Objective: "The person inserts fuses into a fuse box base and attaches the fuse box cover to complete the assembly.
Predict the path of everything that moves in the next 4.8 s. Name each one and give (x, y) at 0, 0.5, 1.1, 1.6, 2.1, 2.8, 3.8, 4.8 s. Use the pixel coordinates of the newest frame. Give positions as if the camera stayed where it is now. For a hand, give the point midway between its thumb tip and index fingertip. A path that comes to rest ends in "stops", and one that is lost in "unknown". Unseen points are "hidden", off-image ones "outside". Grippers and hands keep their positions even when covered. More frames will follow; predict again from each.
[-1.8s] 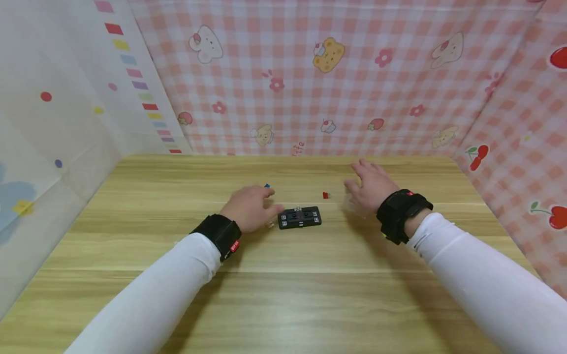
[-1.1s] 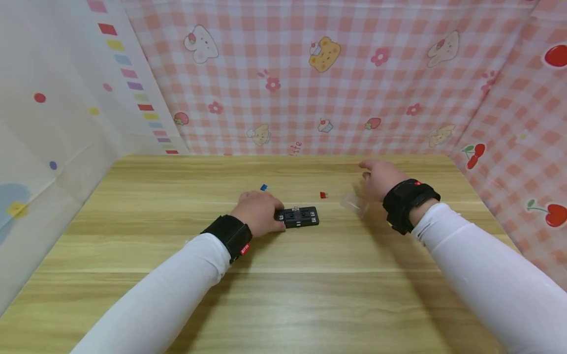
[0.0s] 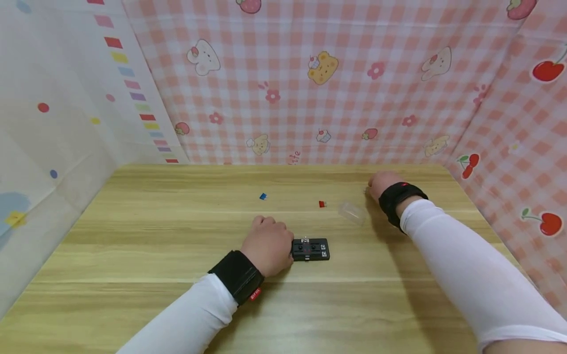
yellow blade fuse: hidden hidden hidden (346, 183) (327, 198) (312, 216) (298, 237) (295, 240)
right hand: (363, 188) (364, 192) (365, 180) (343, 181) (322, 194) (309, 214) (298, 234) (296, 239)

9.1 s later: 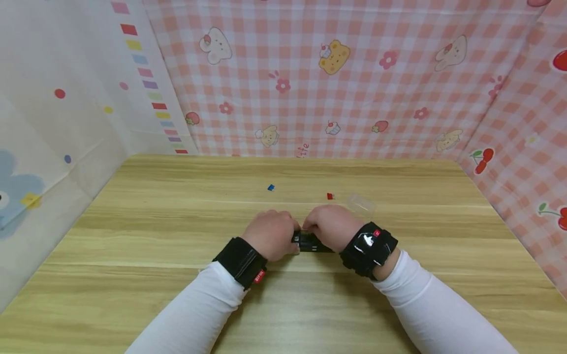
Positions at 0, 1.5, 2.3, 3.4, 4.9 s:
red blade fuse: (330, 196) hidden hidden hidden (316, 212)
right hand: (305, 227) (329, 196) (327, 196) (314, 196) (312, 211)

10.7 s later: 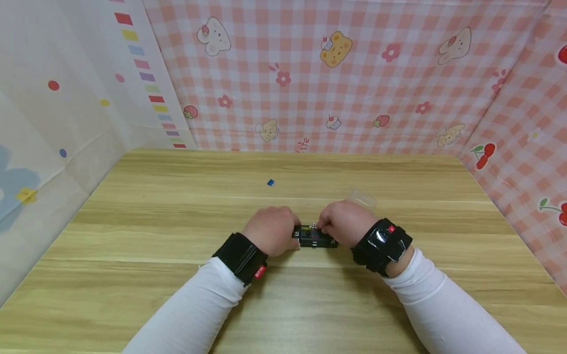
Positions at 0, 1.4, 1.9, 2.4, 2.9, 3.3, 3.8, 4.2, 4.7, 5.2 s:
right hand: (317, 229) (318, 229) (316, 231) (316, 238) (320, 237) (323, 238) (327, 242) stops

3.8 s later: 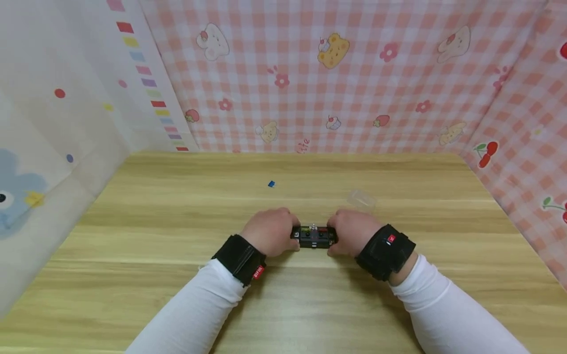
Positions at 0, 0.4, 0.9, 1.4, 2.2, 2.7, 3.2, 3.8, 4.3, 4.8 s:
blue blade fuse: (271, 184) (271, 184) (271, 184) (274, 183) (278, 182) (282, 187) (293, 213) (304, 224) (308, 232) hidden
left hand: (297, 236) (268, 196) (266, 180) (273, 188) (274, 186) (279, 188) (288, 212) (300, 224) (303, 231) (305, 234)

